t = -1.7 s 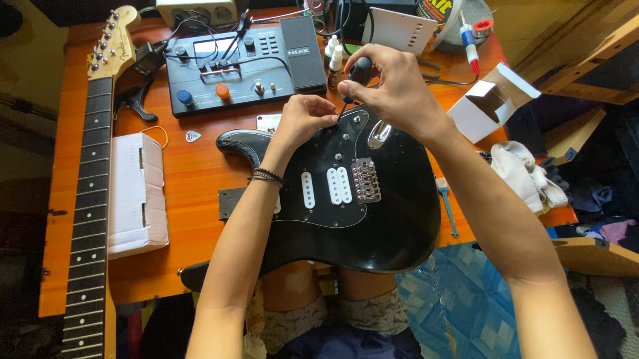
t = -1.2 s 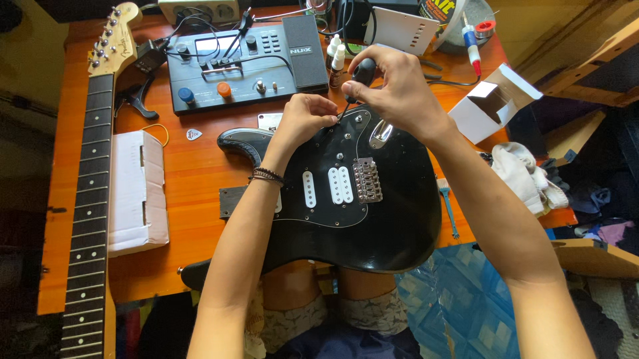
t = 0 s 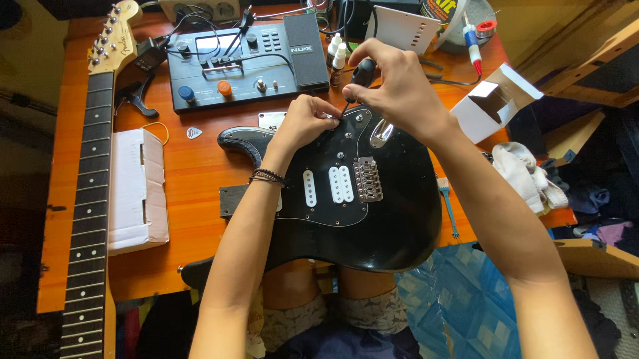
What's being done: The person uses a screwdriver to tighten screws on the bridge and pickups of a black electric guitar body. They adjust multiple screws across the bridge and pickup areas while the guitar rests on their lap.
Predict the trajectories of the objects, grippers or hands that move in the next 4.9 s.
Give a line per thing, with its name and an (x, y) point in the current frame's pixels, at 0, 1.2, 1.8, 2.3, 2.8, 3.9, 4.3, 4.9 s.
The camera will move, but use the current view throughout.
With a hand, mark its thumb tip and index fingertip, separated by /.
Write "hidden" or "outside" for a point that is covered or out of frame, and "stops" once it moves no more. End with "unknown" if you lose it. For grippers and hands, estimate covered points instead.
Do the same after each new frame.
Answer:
right hand: (342, 92)/(350, 70) (326, 75)/(356, 67) (330, 71)/(359, 60) (343, 76)/(353, 50) (351, 87)/(351, 65) (339, 66)/(362, 56) (327, 72)/(367, 62) (355, 85)/(359, 62)

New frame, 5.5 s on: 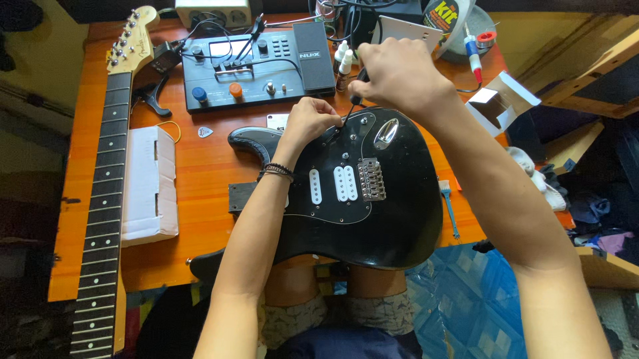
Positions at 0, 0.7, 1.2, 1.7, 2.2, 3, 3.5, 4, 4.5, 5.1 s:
black-handled screwdriver: (359, 90) (363, 86) (361, 87) (398, 60) (378, 75) (388, 83) (381, 102) (366, 129) (357, 130) (347, 114)
small metal screw: hidden hidden hidden hidden hidden hidden hidden (274, 181) (261, 173) (272, 132)
left hand: (342, 122)/(338, 123) (342, 122)/(336, 124) (342, 123)/(337, 123) (273, 90)/(285, 90) (265, 121)/(256, 121) (280, 126)/(281, 120) (265, 116)/(267, 112) (275, 201)/(273, 174) (260, 171)/(260, 162) (274, 135)/(274, 128)
right hand: (349, 85)/(371, 63) (345, 89)/(372, 60) (341, 77)/(380, 65) (390, 47)/(416, 40) (365, 68)/(387, 62) (375, 82)/(393, 70) (372, 100)/(388, 84) (357, 135)/(370, 117) (350, 133)/(361, 117) (334, 118)/(349, 102)

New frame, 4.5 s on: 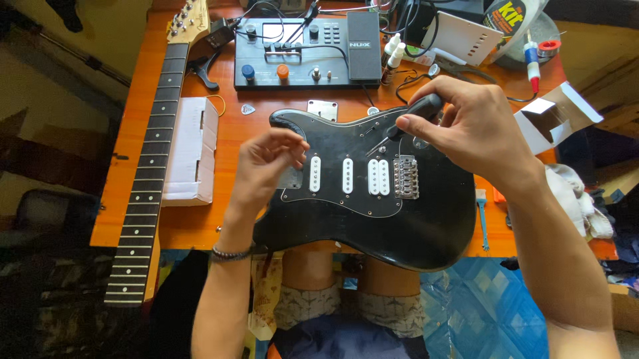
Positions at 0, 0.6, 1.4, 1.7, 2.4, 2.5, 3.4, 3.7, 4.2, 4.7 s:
black-handled screwdriver: (406, 121) (397, 104) (379, 103) (373, 97) (336, 84) (335, 83) (328, 84) (329, 84) (324, 83) (321, 81)
small metal screw: (303, 153) (314, 116) stops
left hand: (301, 150)/(303, 142) (316, 120)/(316, 113) (313, 118)/(318, 115) (311, 122)/(318, 110) (312, 116)/(315, 113) (312, 116)/(314, 114) (307, 117)/(313, 116) stops
right hand: (398, 123)/(412, 108) (384, 106)/(401, 92) (366, 105)/(381, 89) (357, 99)/(375, 87) (323, 85)/(338, 75) (321, 85)/(334, 75) (315, 88)/(329, 73) (315, 88)/(330, 74) (311, 90)/(326, 73) (310, 92)/(324, 70)

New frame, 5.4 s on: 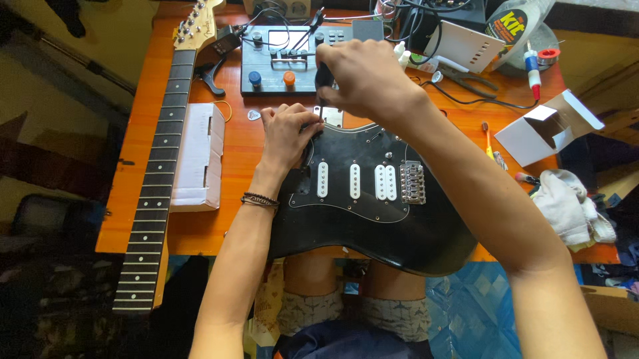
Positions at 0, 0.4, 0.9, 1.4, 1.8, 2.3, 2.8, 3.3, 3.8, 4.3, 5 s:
right hand: (317, 90)/(330, 69) (296, 79)/(349, 83) (306, 79)/(336, 65) (310, 82)/(335, 74) (317, 87)/(320, 71) (314, 90)/(324, 70) (312, 89)/(338, 78) (305, 96)/(328, 85) (304, 88)/(336, 76) (302, 80)/(335, 71) (302, 77)/(336, 83)

